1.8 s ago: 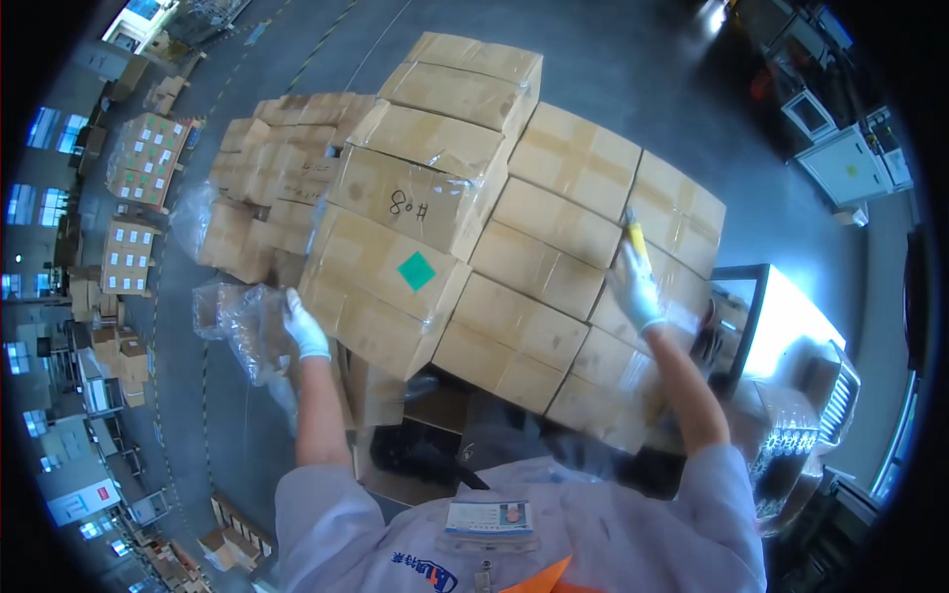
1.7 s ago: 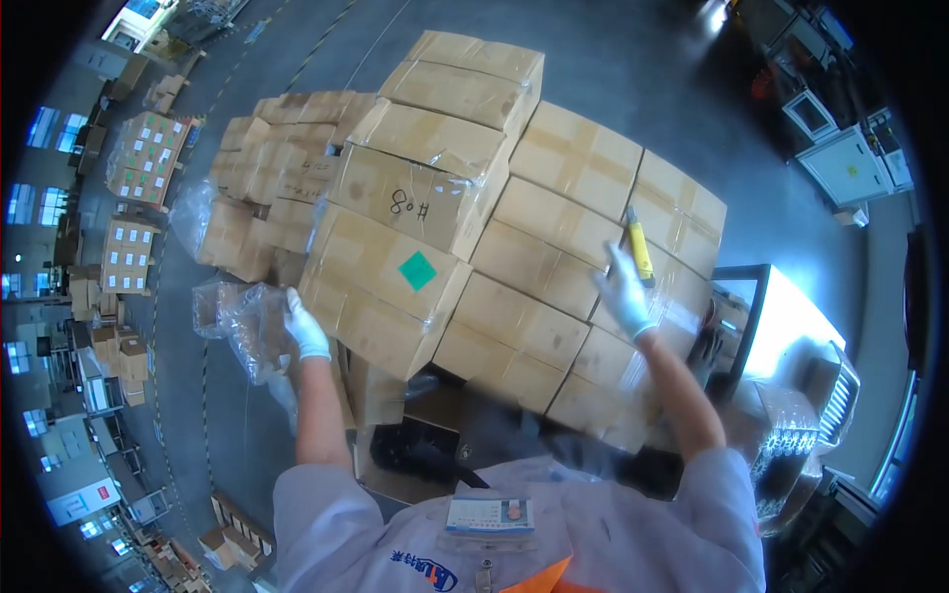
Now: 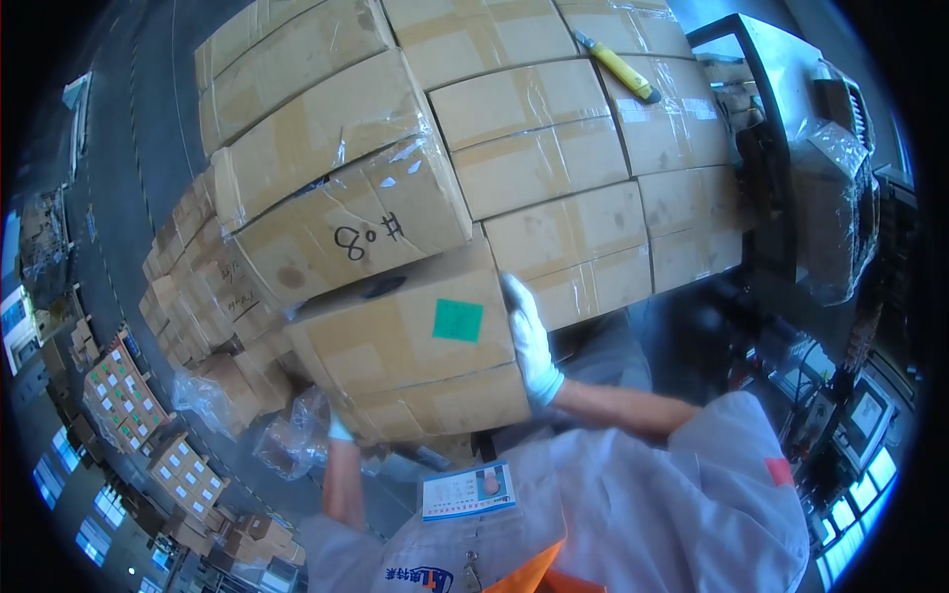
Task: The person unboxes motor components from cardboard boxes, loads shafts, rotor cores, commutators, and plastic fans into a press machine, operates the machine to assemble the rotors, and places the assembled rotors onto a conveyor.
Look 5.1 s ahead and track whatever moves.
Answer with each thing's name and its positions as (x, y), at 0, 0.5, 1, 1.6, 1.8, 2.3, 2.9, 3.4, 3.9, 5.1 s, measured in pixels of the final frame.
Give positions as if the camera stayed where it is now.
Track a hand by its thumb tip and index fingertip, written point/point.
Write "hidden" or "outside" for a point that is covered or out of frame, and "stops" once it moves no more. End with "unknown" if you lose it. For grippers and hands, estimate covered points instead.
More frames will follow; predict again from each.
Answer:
cardboard box with green sticker: (412, 353) (407, 356) (463, 333) (642, 249) (664, 234) (726, 221) (734, 226) (716, 226) (682, 213) (707, 230)
right hand: (511, 314)/(504, 279) (510, 338)/(492, 344) (562, 299)/(546, 314) (690, 257)/(682, 245) (706, 234)/(693, 230) (741, 253)/(750, 228) (742, 308)/(751, 283) (724, 280)/(730, 249) (712, 217)/(704, 156) (743, 188)/(722, 157)

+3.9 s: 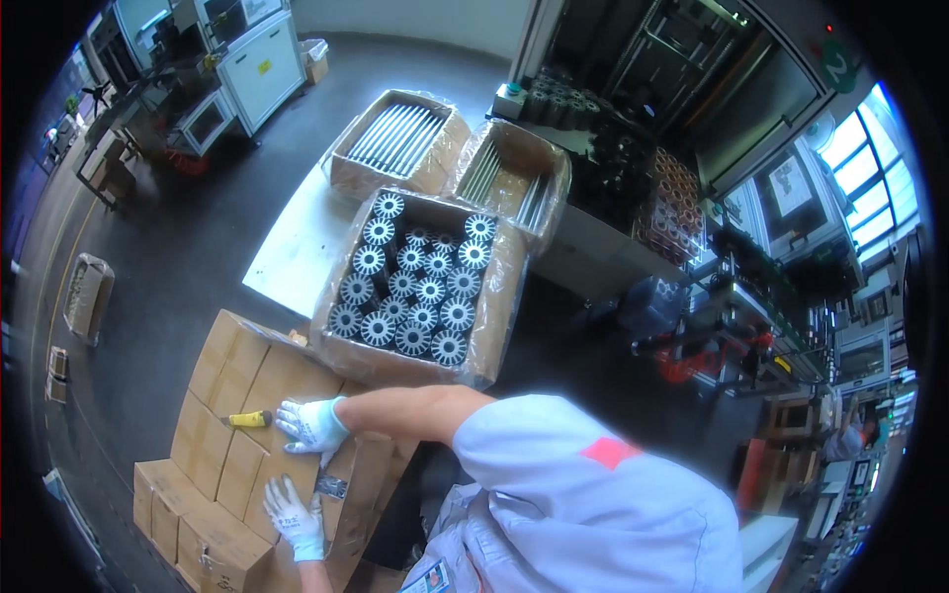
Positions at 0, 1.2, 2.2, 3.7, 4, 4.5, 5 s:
copper commutator ring: hidden hidden hidden hidden hidden (680, 200) (567, 143)
left hand: (320, 498)/(281, 481) (315, 518)/(275, 480) (307, 509)/(271, 484) (665, 241)/(664, 230) (677, 229)/(675, 220) (680, 199)/(673, 193) (567, 142)/(560, 144)
right hand: (326, 467)/(286, 447) (320, 430)/(294, 433) (291, 426)/(285, 438) (667, 273)/(670, 254) (674, 257)/(676, 240) (685, 228)/(684, 215) (625, 100)/(643, 100)

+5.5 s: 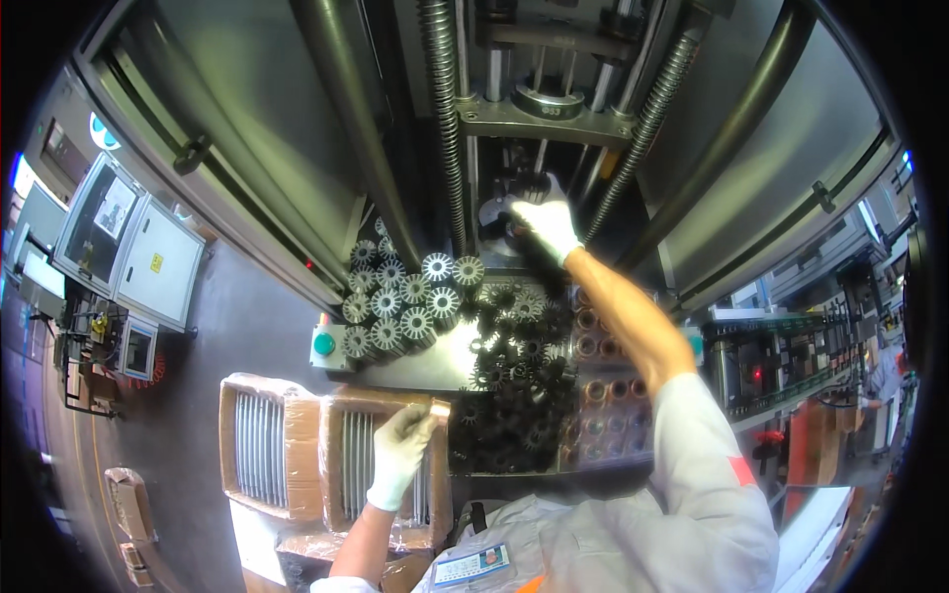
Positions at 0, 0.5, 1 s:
copper commutator ring: (439, 411) (472, 365) (507, 340)
assembled rotor with shaft and commutator: (529, 197) (601, 335) (770, 437)
left hand: (434, 418)/(432, 409) (466, 369)/(467, 368) (504, 344)/(499, 343)
right hand: (509, 203)/(524, 182) (597, 333)/(574, 296) (773, 423)/(760, 396)

